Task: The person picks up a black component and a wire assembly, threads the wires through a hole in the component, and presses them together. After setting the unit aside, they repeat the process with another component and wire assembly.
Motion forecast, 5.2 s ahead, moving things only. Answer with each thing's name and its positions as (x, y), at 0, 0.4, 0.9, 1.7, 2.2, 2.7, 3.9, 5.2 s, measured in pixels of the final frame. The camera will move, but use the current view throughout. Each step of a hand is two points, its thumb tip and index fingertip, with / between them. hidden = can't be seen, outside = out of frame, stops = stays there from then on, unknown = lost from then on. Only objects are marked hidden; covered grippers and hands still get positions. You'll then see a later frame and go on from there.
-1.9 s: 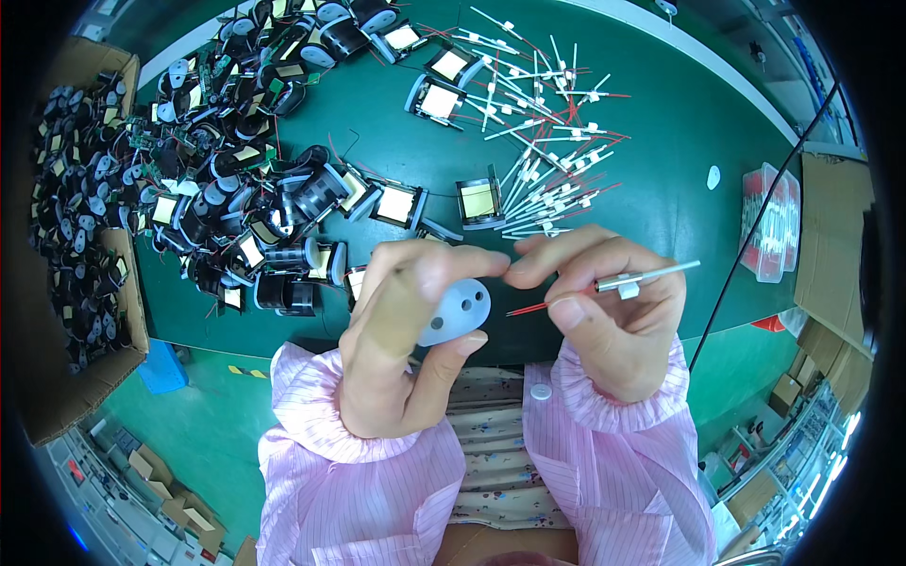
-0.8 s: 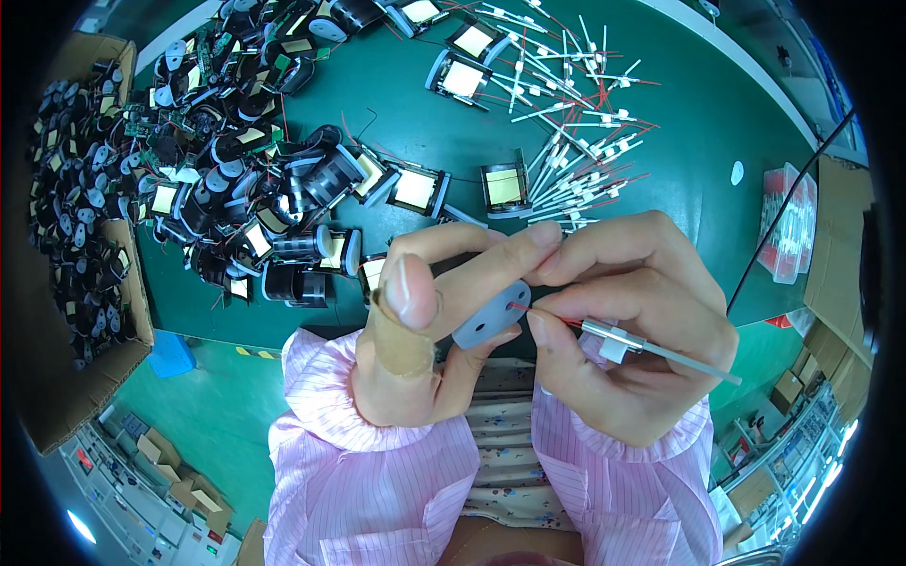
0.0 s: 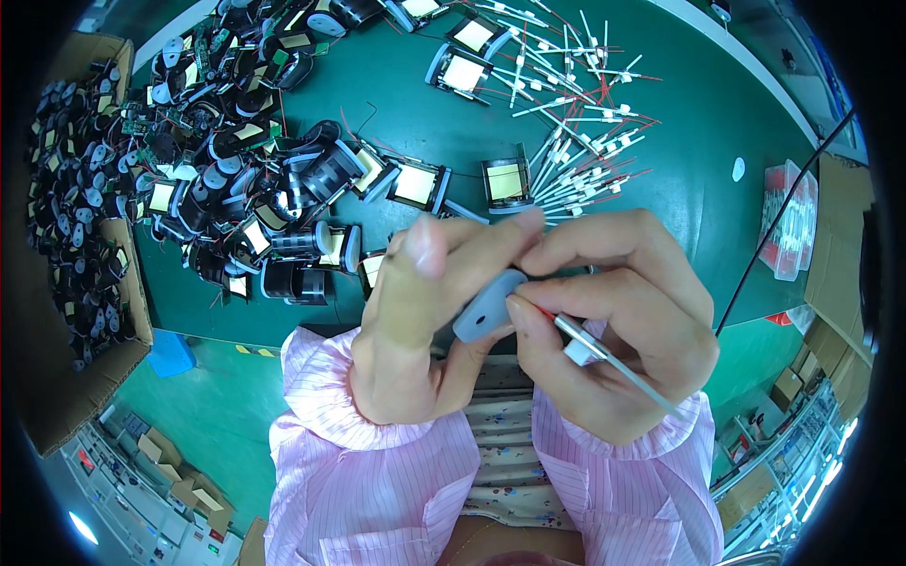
black component with grey end cap: (484, 303) (470, 303) (476, 304) (479, 278) hidden hidden hidden hidden
white tube with red wires: (586, 340) (532, 287) (538, 293) (520, 278) hidden hidden hidden hidden
black component with grey end cap: (333, 171) (333, 171) (333, 171) (333, 171) (329, 164) (348, 194) (472, 323) (487, 295)
white tube with red wires: hidden hidden hidden (580, 230) (580, 230) (588, 274) (586, 327) (611, 300)
left hand: (491, 298)/(429, 176) (496, 309)/(499, 237) (496, 347)/(500, 258) (481, 300)/(474, 241) (324, 193)/(340, 137) (356, 255)/(299, 140) (521, 349)/(526, 344) (505, 309)/(518, 286)
right hand: (522, 310)/(536, 287) (570, 303)/(573, 272) (543, 307)/(542, 278) (536, 295)/(541, 269) (680, 67)/(692, 29) (588, 267)/(600, 255) (584, 321)/(577, 304) (613, 299)/(617, 281)

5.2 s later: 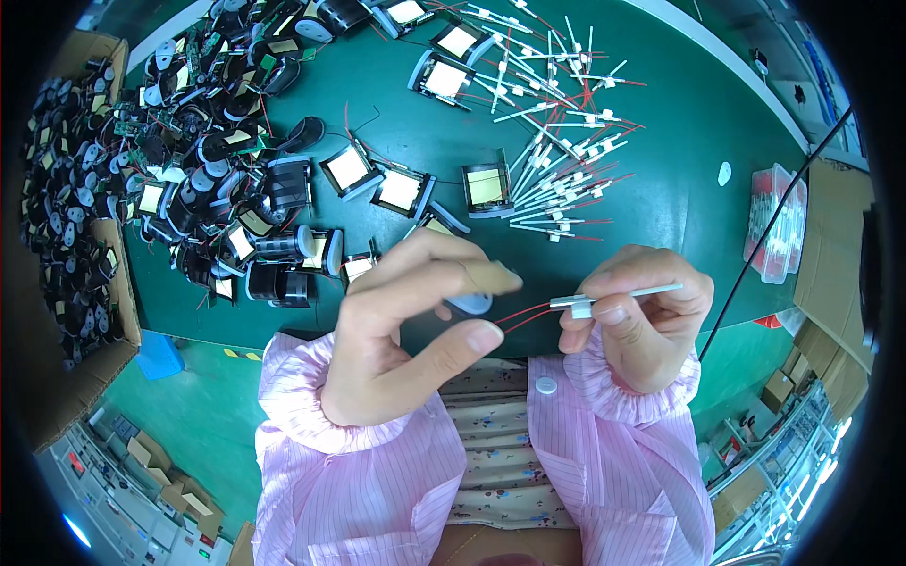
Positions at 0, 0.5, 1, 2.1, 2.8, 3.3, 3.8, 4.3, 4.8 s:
black component with grey end cap: (460, 297) (441, 339) (460, 309) (474, 317) (475, 318) (479, 315) (482, 323) stops
white tube with red wires: (580, 301) (588, 303) (627, 296) (638, 298) (613, 348) (587, 356) (584, 363) (579, 370) (581, 375)
left hand: (482, 312)/(496, 290) (497, 338)/(504, 328) (477, 331)/(495, 292) (503, 336)/(478, 258) (513, 327)/(479, 285) (510, 326)/(491, 283) (512, 338)/(497, 289) (520, 345)/(492, 290) (520, 346)/(497, 290)
right hand: (591, 302)/(594, 284) (528, 346)/(529, 293) (549, 318)/(558, 296) (572, 308)/(568, 299) (537, 333)/(553, 315) (525, 321)/(536, 306) (527, 335)/(538, 312) (523, 343)/(532, 328) (525, 348)/(538, 330)

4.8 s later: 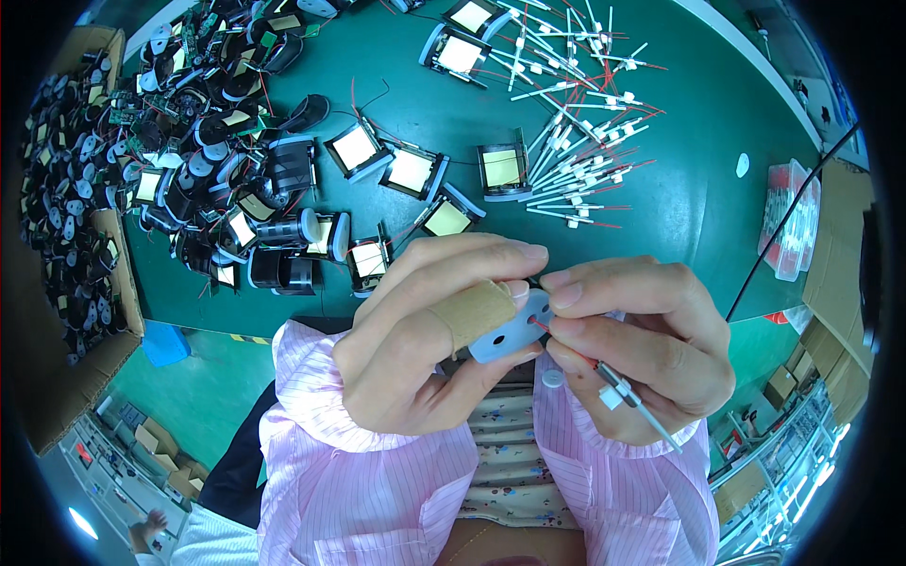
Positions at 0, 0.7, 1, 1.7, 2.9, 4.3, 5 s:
black component with grey end cap: (504, 325) (503, 322) (504, 319) (490, 293) (486, 280) hidden hidden
white tube with red wires: (616, 383) (618, 381) (608, 366) (549, 283) (527, 277) hidden hidden
black component with grey end cap: (357, 149) (357, 149) (357, 149) (357, 149) (357, 149) (402, 316) (447, 253)
white tube with red wires: hidden hidden hidden hidden hidden (626, 225) (547, 292)
left hand: (541, 341)/(521, 283) (538, 336)/(518, 278) (536, 332)/(521, 282) (506, 322)/(505, 240) (490, 306)/(485, 247) (444, 364)/(370, 278) (513, 303)/(505, 299)
right hand: (547, 344)/(563, 327) (547, 343)/(564, 327) (542, 331)/(556, 310) (562, 304)/(556, 267) (522, 296)/(538, 265) (632, 241)/(643, 218) (544, 297)/(546, 280)

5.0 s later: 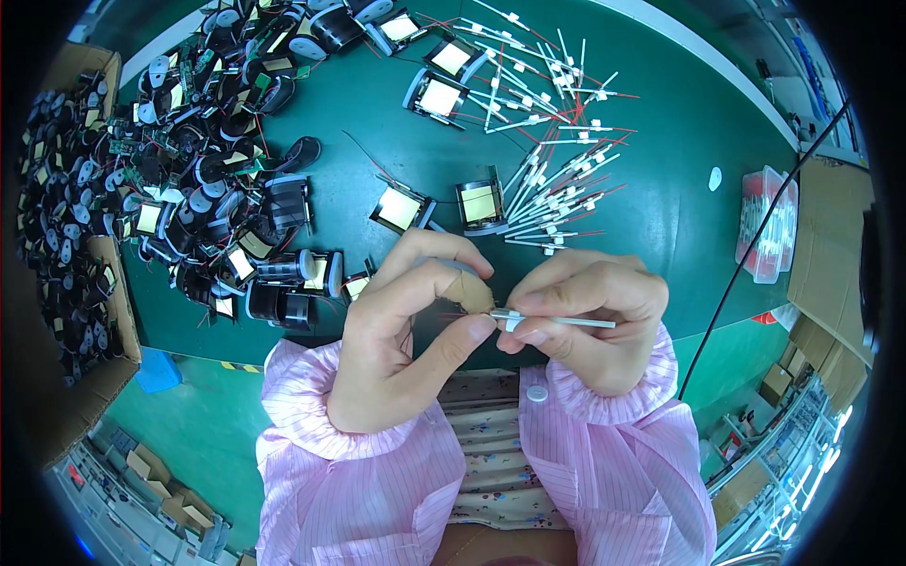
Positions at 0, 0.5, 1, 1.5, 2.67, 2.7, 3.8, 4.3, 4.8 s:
black component with grey end cap: (432, 290) (425, 286) (443, 312) (445, 274) (470, 336) (469, 337) (470, 333) (451, 336) (444, 318)
white tube with red wires: (521, 318) (565, 312) (610, 264) (618, 261) (588, 368) (588, 368) (581, 367) (504, 337) (503, 302)
left hand: (492, 329)/(485, 326) (481, 333)/(476, 320) (479, 325)/(464, 248) (464, 316)/(459, 229) (489, 336)/(460, 311) (488, 336)/(461, 312) (490, 329)/(460, 310) (480, 346)/(466, 285) (484, 353)/(459, 268)
right hand: (520, 323)/(519, 309) (497, 345)/(501, 319) (551, 292)/(557, 267) (555, 287)/(555, 262) (519, 343)/(530, 328) (520, 342)/(530, 328) (508, 339)/(525, 328) (526, 358)/(522, 314) (508, 313)/(520, 292)

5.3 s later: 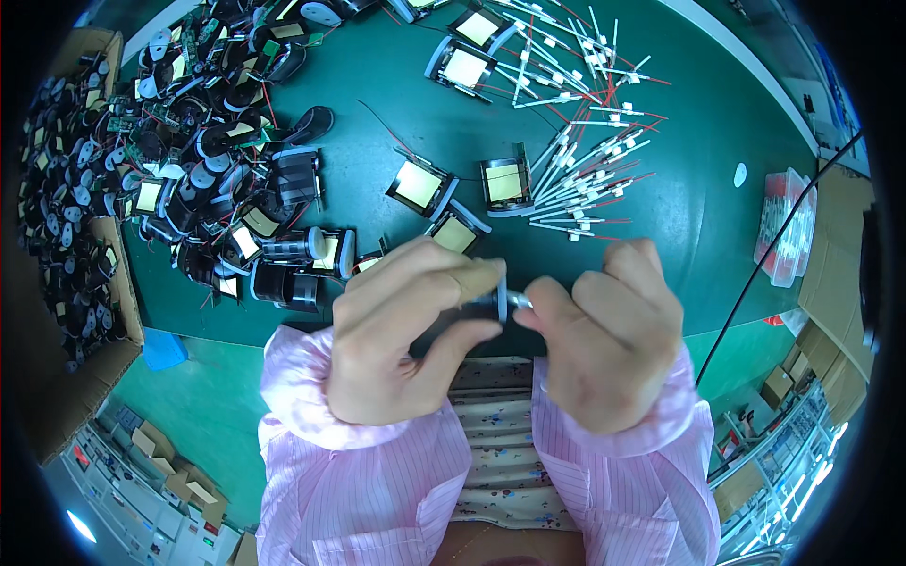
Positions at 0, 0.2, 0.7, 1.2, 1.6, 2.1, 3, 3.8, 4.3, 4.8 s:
black component with grey end cap: (483, 297) (493, 292) (679, 38) hidden hidden hidden hidden hidden hidden hidden
white tube with red wires: (520, 299) (529, 294) (708, 37) hidden hidden hidden hidden hidden hidden hidden
black component with grey end cap: (297, 175) (297, 175) (297, 175) (307, 197) (303, 202) (398, 269) (412, 333) (435, 342) (435, 346) (419, 353)
white tube with red wires: hidden hidden hidden hidden (596, 117) (683, 2) (555, 295) (553, 307) (566, 305) (595, 322)
left hand: (488, 330)/(493, 274) (500, 325)/(503, 267) (316, 171)/(263, 160) (311, 202)/(275, 172) (323, 214)/(278, 170) (322, 262)/(401, 179) (499, 328)/(488, 294) (494, 315)/(496, 301) (488, 330)/(484, 321) (481, 331)/(480, 318)
right hand: (531, 322)/(546, 289) (526, 317)/(544, 286) (708, 27)/(714, 50) (581, 156)/(574, 145) (613, 133)/(621, 133) outside (566, 290)/(560, 270) (538, 312)/(538, 296) (566, 304)/(565, 302) (523, 334)/(522, 317)

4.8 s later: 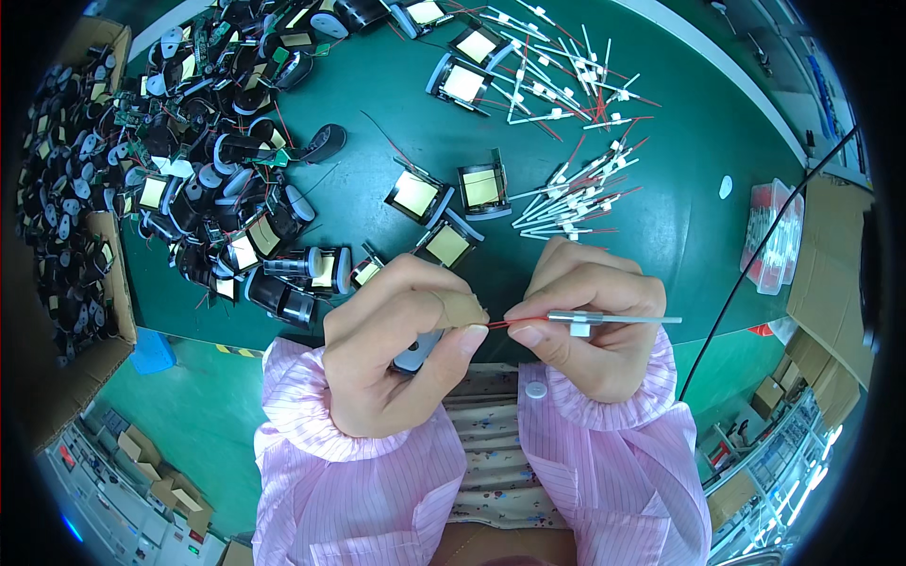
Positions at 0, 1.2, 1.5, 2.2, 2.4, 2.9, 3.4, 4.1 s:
black component with grey end cap: (415, 351) (535, 279) (535, 279) (529, 287) (495, 295) (496, 320) (505, 347) (496, 342)
white tube with red wires: (580, 320) (598, 252) (687, 233) (683, 328) (613, 366) (662, 306) (633, 370) (593, 380)
left hand: (473, 331)/(472, 318) (469, 270)/(463, 229) (524, 347)/(550, 320) (519, 280)/(526, 254) (520, 302)/(512, 241) (523, 332)/(489, 216) (532, 341)/(517, 303) (501, 333)/(508, 301)
right hand: (513, 333)/(512, 315) (537, 259)/(541, 235) (648, 224)/(651, 205) (635, 344)/(635, 328) (547, 390)/(548, 381) (602, 308)/(611, 290) (561, 352)/(576, 340) (544, 347)/(556, 331)

